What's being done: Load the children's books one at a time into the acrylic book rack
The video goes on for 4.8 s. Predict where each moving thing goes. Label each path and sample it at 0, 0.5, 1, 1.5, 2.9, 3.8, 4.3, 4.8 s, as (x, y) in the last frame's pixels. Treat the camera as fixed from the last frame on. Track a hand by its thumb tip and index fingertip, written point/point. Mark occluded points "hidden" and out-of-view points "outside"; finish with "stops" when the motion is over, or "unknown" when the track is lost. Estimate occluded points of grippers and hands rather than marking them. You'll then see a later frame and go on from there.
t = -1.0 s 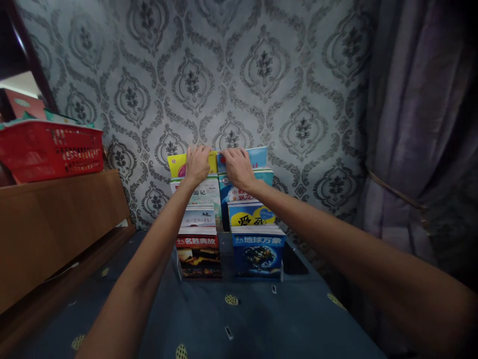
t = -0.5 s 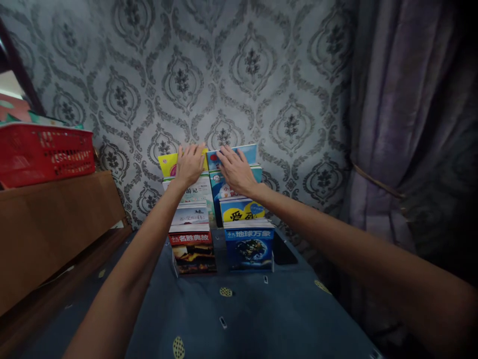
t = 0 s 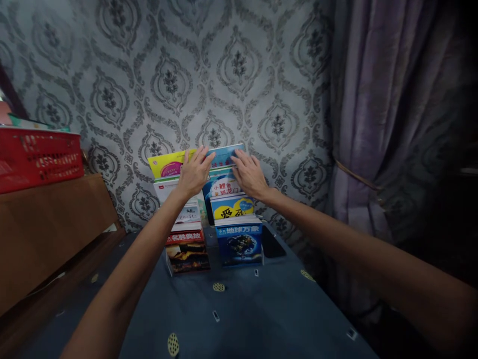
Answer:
left hand: (210, 165)/(216, 155) (210, 179)/(220, 170) (214, 207)/(221, 192) (220, 231)/(211, 210) (223, 256)/(212, 234) (224, 280)/(218, 252) (216, 281)/(217, 257) (210, 280)/(213, 262)
right hand: (233, 169)/(228, 159) (240, 173)/(229, 165) (260, 200)/(254, 191) (261, 216)/(254, 209) (269, 228)/(261, 221) (262, 263)/(258, 250) (261, 264)/(257, 250) (260, 266)/(258, 263)

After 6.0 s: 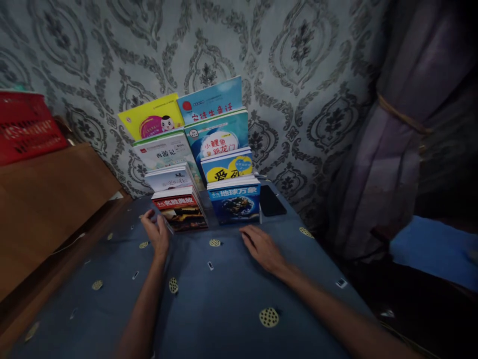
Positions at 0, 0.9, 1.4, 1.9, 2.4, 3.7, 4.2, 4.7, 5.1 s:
left hand: (159, 216)/(154, 211) (169, 210)/(173, 212) (177, 213)/(179, 212) (162, 206)/(166, 203) (137, 198)/(144, 192) (145, 160)/(149, 149) (150, 162)/(154, 154) (142, 146)/(151, 149) (140, 145)/(150, 149)

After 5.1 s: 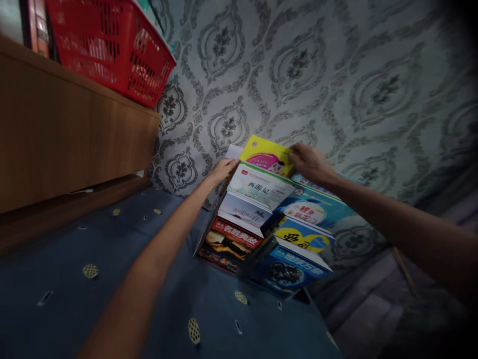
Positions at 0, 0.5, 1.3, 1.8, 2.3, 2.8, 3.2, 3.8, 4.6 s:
left hand: (240, 159)/(241, 168) (236, 161)/(238, 162) (246, 177)/(241, 177) (240, 177)/(238, 179) (228, 181)/(227, 185) (230, 204)/(227, 192) (227, 201)/(222, 197) (233, 180)/(233, 170) (244, 168)/(244, 162)
right hand: (291, 157)/(287, 153) (309, 151)/(303, 145) (275, 209)/(275, 206) (269, 210)/(270, 208) (263, 212)/(262, 212) (250, 220)/(253, 222) (249, 220)/(249, 219) (259, 218)/(260, 216) (267, 212)/(270, 201)

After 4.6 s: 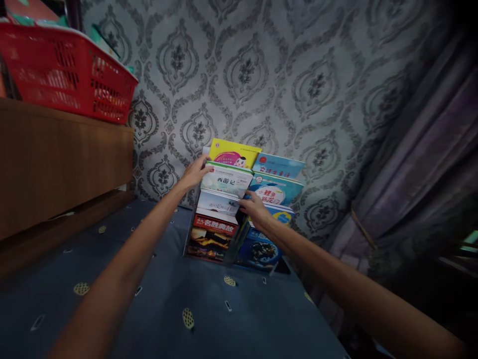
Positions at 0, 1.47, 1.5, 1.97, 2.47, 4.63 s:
left hand: (212, 167)/(212, 163) (192, 176)/(197, 175) (191, 182)/(196, 180) (196, 211)/(200, 203) (199, 211)/(199, 201) (193, 223)/(197, 214)
right hand: (237, 201)/(240, 192) (235, 219)/(240, 214) (235, 220)/(239, 216) (222, 220)/(222, 216) (221, 219)/(221, 216) (215, 245)/(216, 241)

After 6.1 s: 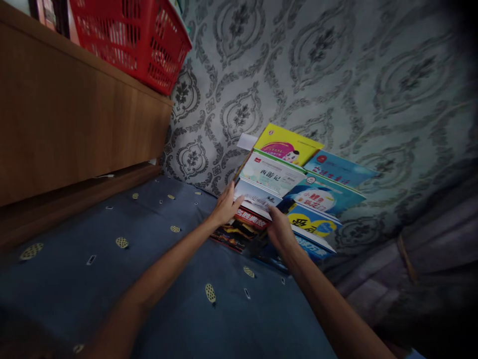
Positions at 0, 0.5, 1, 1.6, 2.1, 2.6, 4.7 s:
left hand: (242, 197)/(236, 181) (241, 195)/(237, 181) (225, 200)/(229, 191) (232, 208)/(231, 193) (295, 254)/(281, 227) (281, 249)/(273, 229) (317, 219)/(300, 198)
right hand: (265, 204)/(262, 202) (261, 207)/(261, 206) (258, 218)/(257, 212) (257, 224)/(257, 215) (335, 266)/(330, 255) unknown

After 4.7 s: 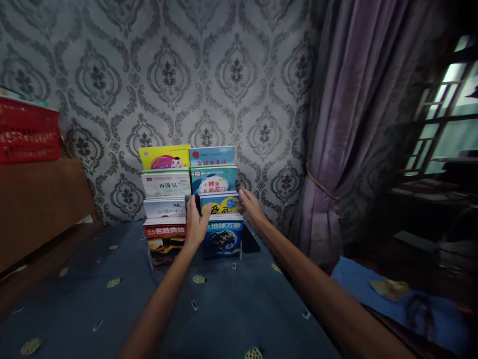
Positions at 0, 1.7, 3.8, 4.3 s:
left hand: (208, 206)/(197, 194) (217, 172)/(211, 169) (180, 135)/(182, 138) (170, 148)/(170, 152)

